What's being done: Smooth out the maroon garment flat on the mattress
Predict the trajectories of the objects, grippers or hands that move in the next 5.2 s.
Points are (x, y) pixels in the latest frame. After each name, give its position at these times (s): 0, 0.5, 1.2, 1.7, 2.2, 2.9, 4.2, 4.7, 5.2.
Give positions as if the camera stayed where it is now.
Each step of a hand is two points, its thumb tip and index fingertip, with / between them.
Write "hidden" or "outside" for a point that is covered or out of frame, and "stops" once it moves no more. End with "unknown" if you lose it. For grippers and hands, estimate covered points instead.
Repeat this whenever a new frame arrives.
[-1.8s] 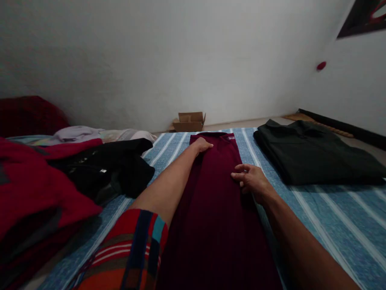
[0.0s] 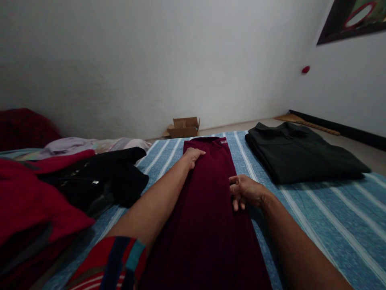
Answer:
right hand: (227, 196)/(220, 188) (226, 197)/(226, 195) (225, 194)/(225, 194) (226, 193)/(225, 192) (229, 191)/(228, 192) (227, 192)/(228, 194) (229, 185)/(226, 185) (227, 188)/(223, 185) (231, 190)/(231, 192)

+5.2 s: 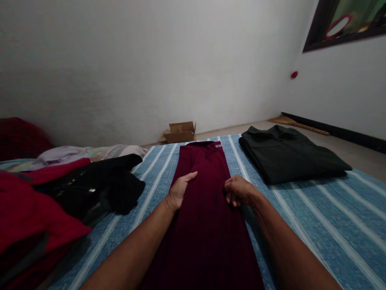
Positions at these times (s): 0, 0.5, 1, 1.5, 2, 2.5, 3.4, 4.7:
maroon garment: (203, 201) (203, 202) (205, 202) (207, 206) (205, 216) (206, 224) (204, 225) (198, 232)
left hand: (198, 176)/(209, 179) (204, 164)/(203, 160) (204, 158)/(204, 153) (200, 157)/(202, 152) (190, 282)/(201, 254) outside (184, 220)/(179, 229) (185, 222)/(189, 213)
right hand: (226, 193)/(226, 194) (225, 194)/(225, 194) (226, 193)/(226, 194) (228, 194)/(228, 193) (228, 194)/(228, 195) (227, 192)/(227, 196) (221, 210)/(228, 204) (206, 225)/(205, 225)

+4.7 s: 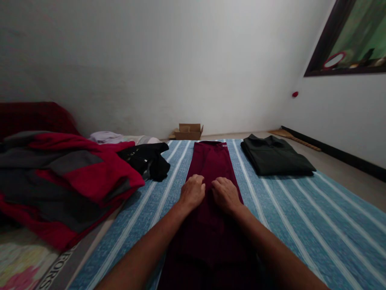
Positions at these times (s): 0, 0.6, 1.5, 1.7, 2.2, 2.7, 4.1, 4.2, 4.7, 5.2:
maroon garment: (210, 192) (213, 185) (212, 179) stops
left hand: (203, 185)/(204, 181) (214, 177)/(214, 172) (221, 168)/(224, 171) (217, 166)/(221, 168) (219, 166)/(223, 168) (218, 168)/(224, 170) (219, 165)/(221, 165) (219, 166)/(221, 165) (223, 169)/(221, 168) (226, 179)/(226, 170)
right hand: (215, 188)/(214, 189) (234, 185)/(227, 183) (226, 181)/(223, 180) (226, 179)/(225, 178) (223, 176)/(223, 176) (225, 177)/(224, 177) (220, 175)/(219, 176) (221, 176)/(219, 177) (226, 185)/(226, 186) (229, 175)/(227, 178)

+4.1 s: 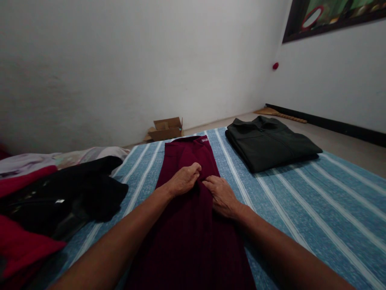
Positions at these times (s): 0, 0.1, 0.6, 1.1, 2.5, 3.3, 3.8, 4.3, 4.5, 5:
maroon garment: (191, 196) (191, 196) (191, 198) (192, 198) (186, 220) (189, 229) (185, 232) (178, 253) (181, 250) (178, 254)
left hand: (198, 175)/(201, 174) (199, 176)/(201, 174) (205, 178)/(203, 177) (211, 194)/(209, 179) (168, 235)/(169, 216) (167, 251)/(162, 242) (160, 276)/(156, 239) outside/(150, 266) outside outside
right hand: (201, 192)/(201, 192) (202, 193)/(201, 193) (212, 206)/(212, 207) (214, 190)/(212, 193) (191, 223)/(196, 194) (184, 243)/(192, 208) outside/(178, 241) outside outside outside

